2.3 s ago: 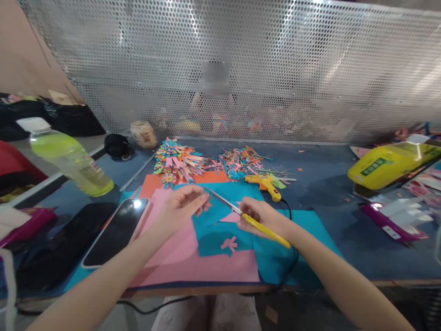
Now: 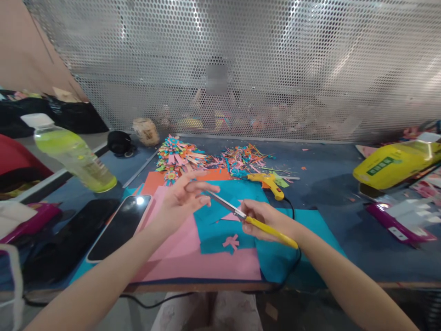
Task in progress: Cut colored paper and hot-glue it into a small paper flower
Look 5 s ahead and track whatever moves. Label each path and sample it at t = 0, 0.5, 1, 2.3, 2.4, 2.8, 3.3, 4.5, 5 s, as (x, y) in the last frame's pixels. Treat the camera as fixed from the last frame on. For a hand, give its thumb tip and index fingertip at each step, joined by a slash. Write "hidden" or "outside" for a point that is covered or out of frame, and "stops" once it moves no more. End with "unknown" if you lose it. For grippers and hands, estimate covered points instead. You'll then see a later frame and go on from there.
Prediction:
yellow-handled scissors: (251, 220) (250, 221) (251, 223) (251, 222) (250, 222) (250, 222) (249, 221) (245, 199) (255, 197)
small teal paper piece: (206, 193) (209, 196) (210, 198) (211, 200) (211, 200) (211, 200) (211, 198) hidden hidden
left hand: (207, 196)/(204, 174) (207, 198)/(204, 175) (207, 199)/(203, 177) (209, 200)/(208, 180) (209, 200)/(208, 180) (209, 200)/(209, 181) (208, 200)/(205, 179) (211, 191)/(206, 180) (215, 196)/(210, 187)
right hand: (241, 231)/(245, 221) (240, 234)/(244, 223) (241, 236)/(244, 224) (241, 235)/(245, 223) (241, 235)/(245, 223) (241, 235)/(245, 224) (239, 233)/(248, 223) (233, 203)/(244, 199) (244, 199)/(254, 195)

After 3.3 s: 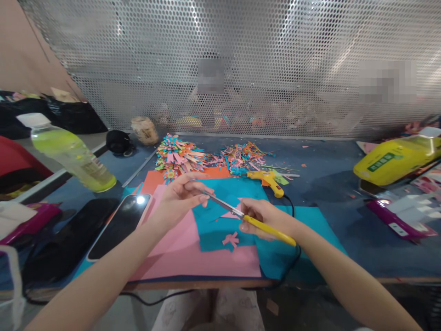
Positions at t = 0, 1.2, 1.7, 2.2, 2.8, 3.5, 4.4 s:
yellow-handled scissors: (249, 219) (245, 196) (255, 194) (287, 173) (270, 181) (257, 193) (253, 196)
small teal paper piece: (209, 196) hidden hidden hidden hidden hidden (235, 204)
large teal paper sheet with cut-out: (236, 190) (236, 190) (236, 190) (248, 195) (247, 193) hidden (230, 197)
left hand: (207, 198)/(204, 177) (210, 189)/(205, 178) (214, 194)/(210, 185) (241, 178)/(239, 178) (236, 186)/(244, 177) unknown
right hand: (238, 230)/(247, 221) (232, 201)/(244, 197) (243, 196)/(253, 193) (276, 172)/(283, 173) (261, 181)/(269, 181) (251, 192)/(260, 189) (239, 206)/(251, 195)

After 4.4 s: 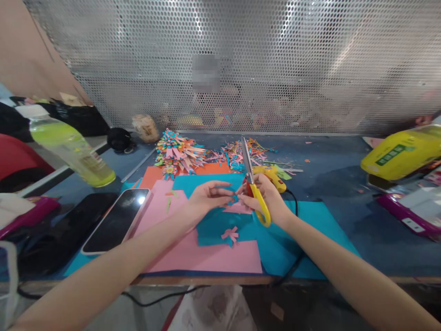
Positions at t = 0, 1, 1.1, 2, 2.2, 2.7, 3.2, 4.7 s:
yellow-handled scissors: (254, 188) (247, 194) (244, 196) (244, 197) (245, 197) (245, 197) (245, 197) (245, 204)
small teal paper piece: (235, 196) hidden hidden hidden hidden hidden hidden (228, 209)
left hand: (234, 199)/(232, 186) (204, 197)/(211, 189) (204, 201)/(213, 188) (204, 204)/(217, 185) (203, 210)/(222, 188) (205, 203)/(213, 182) (208, 206)/(221, 193) (230, 211)/(229, 197)
right hand: (238, 198)/(251, 187) (238, 199)/(247, 191) (236, 201)/(244, 192) (240, 201)/(246, 192) (240, 201)/(246, 192) (237, 201)/(247, 191) (238, 201)/(247, 193) (230, 211)/(243, 198)

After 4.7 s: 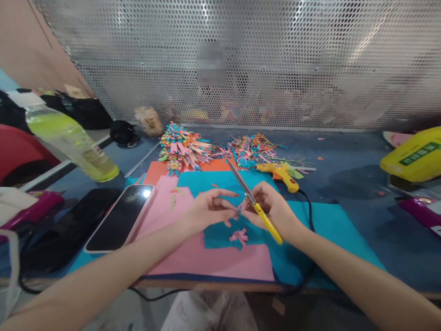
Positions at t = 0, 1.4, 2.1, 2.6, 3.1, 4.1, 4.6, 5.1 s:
small teal paper piece: (238, 211) (240, 210) (226, 191) (219, 185) stops
left hand: (240, 214)/(237, 197) (238, 211)/(235, 197) (223, 192)/(220, 184) (216, 186)/(211, 179) stops

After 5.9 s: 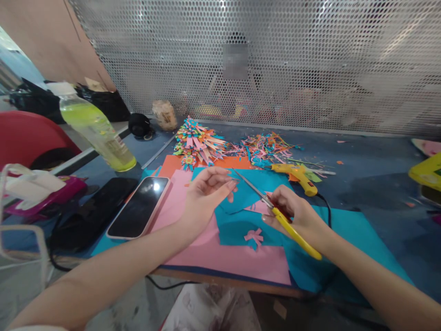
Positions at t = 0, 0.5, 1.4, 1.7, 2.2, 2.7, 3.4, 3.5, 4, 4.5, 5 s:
small teal paper piece: (237, 181) (237, 180) (236, 181) (238, 183) (234, 180) (242, 188) (258, 206) (258, 206) (261, 211) (245, 188) (237, 180)
left hand: (235, 183)/(229, 174) (234, 182)/(227, 174) (235, 183)/(228, 175) (235, 185)/(230, 176) (231, 182)/(226, 174) (240, 190)/(233, 182) (257, 210)/(255, 197) (256, 211)/(255, 197) (256, 214)/(258, 197) (237, 186)/(234, 177) (231, 180)/(223, 174)
right hand: (263, 218)/(276, 208) (263, 219)/(277, 209) (263, 218)/(276, 211) (263, 218)/(275, 211) (263, 219)/(275, 212) (264, 209)/(276, 202) (261, 216)/(275, 203) (261, 219)/(274, 204) (264, 217)/(275, 205) (263, 213)/(277, 202) (263, 217)/(272, 205)

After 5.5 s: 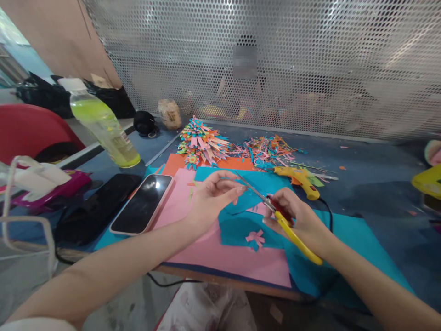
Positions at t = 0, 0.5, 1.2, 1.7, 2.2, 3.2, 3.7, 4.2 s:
yellow-handled scissors: (278, 214) (279, 214) (278, 214) (287, 205) (289, 205) (286, 208) (281, 214) (281, 215)
small teal paper piece: (245, 185) (244, 186) (245, 187) (262, 207) (263, 211) (256, 206) (241, 184) (240, 185)
left hand: (243, 189)/(236, 179) (243, 190)/(236, 178) (243, 191)/(235, 180) (258, 206)/(251, 194) (259, 211)/(256, 200) (256, 203)/(251, 191) (243, 189)/(237, 179) (242, 190)/(236, 181)
right hand: (264, 221)/(276, 209) (263, 222)/(276, 210) (264, 220)/(277, 211) (266, 212)/(280, 202) (266, 212)/(281, 201) (271, 215)/(281, 205) (268, 220)/(276, 210) (267, 222)/(276, 211)

